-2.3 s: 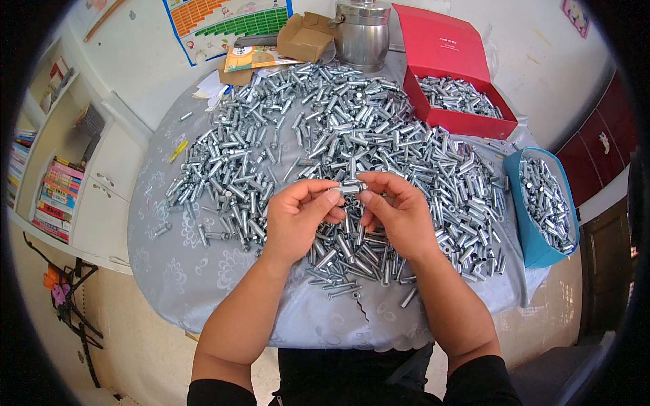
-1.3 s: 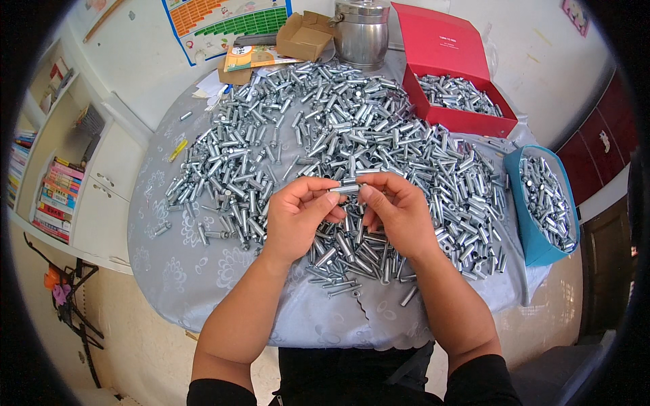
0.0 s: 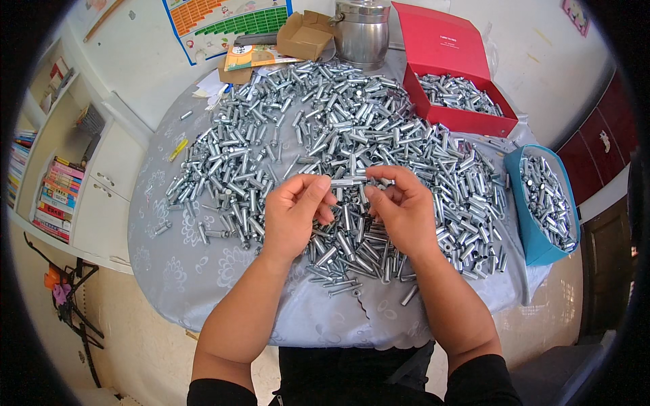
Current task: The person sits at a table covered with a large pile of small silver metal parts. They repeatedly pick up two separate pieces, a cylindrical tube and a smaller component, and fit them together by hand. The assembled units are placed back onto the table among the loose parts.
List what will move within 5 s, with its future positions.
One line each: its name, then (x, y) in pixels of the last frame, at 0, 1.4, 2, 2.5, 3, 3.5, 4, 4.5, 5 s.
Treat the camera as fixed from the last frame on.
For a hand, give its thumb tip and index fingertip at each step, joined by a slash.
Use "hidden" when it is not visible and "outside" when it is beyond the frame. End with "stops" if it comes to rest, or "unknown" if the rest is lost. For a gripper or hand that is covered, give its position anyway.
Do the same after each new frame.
silver sleeve bolt: hidden hidden (280, 215) (290, 193) (345, 189) hidden hidden hidden hidden
silver sleeve bolt: hidden hidden hidden hidden hidden (291, 201) (310, 184) (346, 195) (347, 186)
left hand: (325, 182)/(332, 187) (276, 171)/(277, 164) (281, 227)/(275, 210) (296, 197)/(298, 187) (323, 188)/(330, 174) (292, 204)/(294, 189) (311, 192)/(313, 182) (336, 201)/(339, 189) (329, 190)/(335, 182)
right hand: (366, 194)/(369, 174) (409, 167)/(416, 147) (398, 171)/(396, 156) (393, 173)/(387, 164) (367, 187)/(358, 197) (365, 188)/(358, 197) (366, 188)/(357, 196) (367, 186)/(363, 194) (366, 185)/(361, 179)

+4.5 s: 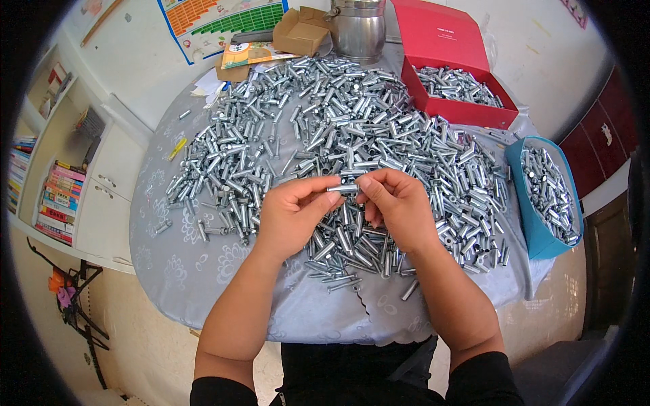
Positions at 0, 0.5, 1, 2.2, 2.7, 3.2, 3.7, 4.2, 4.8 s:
left hand: (333, 195)/(336, 183) (326, 185)/(332, 176) (327, 185)/(333, 179) (326, 184)/(332, 177) (326, 183)/(333, 178) (324, 182)/(332, 178) (321, 179)/(328, 173) (332, 189)/(335, 180) (331, 187)/(334, 179)
right hand: (364, 180)/(361, 188) (363, 179)/(357, 173) (360, 186)/(355, 181) (362, 182)/(357, 174) (362, 182)/(357, 174) (362, 179)/(356, 178) (377, 169)/(371, 158) (359, 186)/(357, 179) (361, 187)/(358, 177)

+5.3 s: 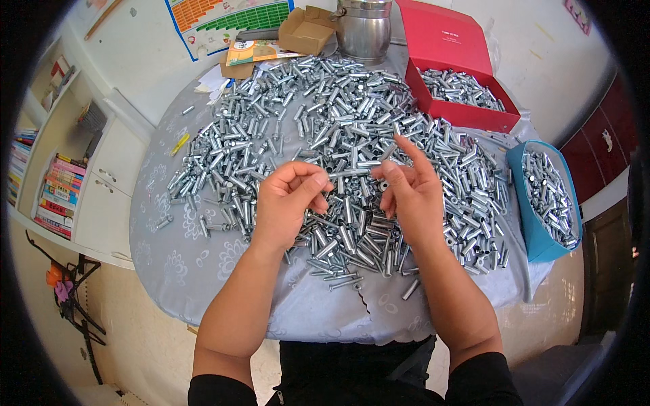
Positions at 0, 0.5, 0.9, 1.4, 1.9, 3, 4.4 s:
silver sleeve bolt: hidden hidden (292, 199) (347, 189) (345, 180) (347, 181) (348, 186)
left hand: (322, 176)/(324, 175) (280, 162)/(281, 156) (292, 203)/(286, 195) (336, 195)/(338, 185) (333, 187)/(336, 175) (336, 187)/(340, 177) (333, 180)/(339, 185)
right hand: (385, 168)/(386, 150) (395, 164)/(391, 161) (394, 165)/(393, 152) (373, 175)/(366, 184) (367, 177)/(361, 173) (368, 178)/(362, 176) (357, 194)/(360, 181)

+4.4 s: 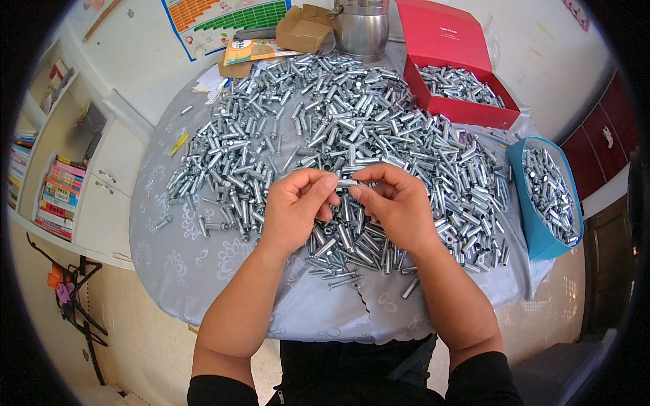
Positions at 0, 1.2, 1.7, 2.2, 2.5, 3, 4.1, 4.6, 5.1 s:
silver sleeve bolt: hidden hidden hidden hidden (277, 181) (288, 182) (342, 179) stops
left hand: (331, 178)/(336, 183) (323, 180)/(330, 172) (277, 171)/(271, 156) (267, 185)/(260, 166) (274, 189)/(268, 176) (293, 186)/(292, 175) (329, 185)/(334, 173) stops
right hand: (355, 192)/(358, 179) (359, 188)/(360, 168) (410, 156)/(414, 135) (391, 163)/(388, 148) (387, 164)/(383, 152) (387, 164)/(380, 155) (365, 178)/(359, 175) stops

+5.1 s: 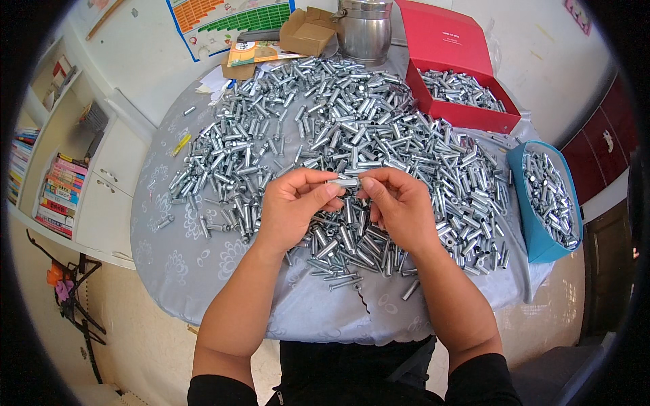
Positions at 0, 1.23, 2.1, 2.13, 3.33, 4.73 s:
silver sleeve bolt: (345, 183) (346, 181) (341, 178) (343, 179) (309, 167) hidden
left hand: (332, 185)/(335, 175) (330, 184)/(334, 176) (326, 182)/(330, 173) (327, 182)/(330, 173) (302, 168)/(304, 161) (339, 193)/(340, 178)
right hand: (366, 185)/(362, 177) (367, 181)/(362, 177) (364, 190)/(366, 170) (363, 191)/(365, 172) (380, 173)/(378, 177) (367, 180)/(361, 190)

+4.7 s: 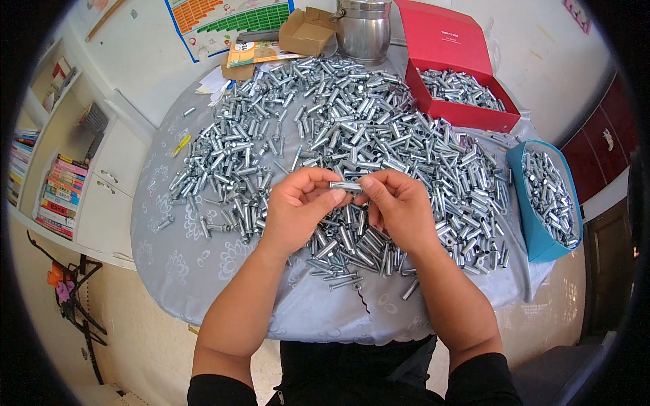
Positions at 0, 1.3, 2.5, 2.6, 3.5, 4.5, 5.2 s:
left hand: (339, 193)/(339, 178) (337, 191)/(341, 181) (326, 178)/(331, 178) (326, 179)/(331, 178) (324, 178)/(330, 178) (327, 183)/(332, 180) (328, 188)/(333, 181)
right hand: (366, 179)/(361, 189) (369, 179)/(367, 203) (364, 185)/(361, 177) (364, 182)/(361, 175) (365, 182)/(361, 182) (359, 194)/(356, 180) (358, 204)/(362, 184)

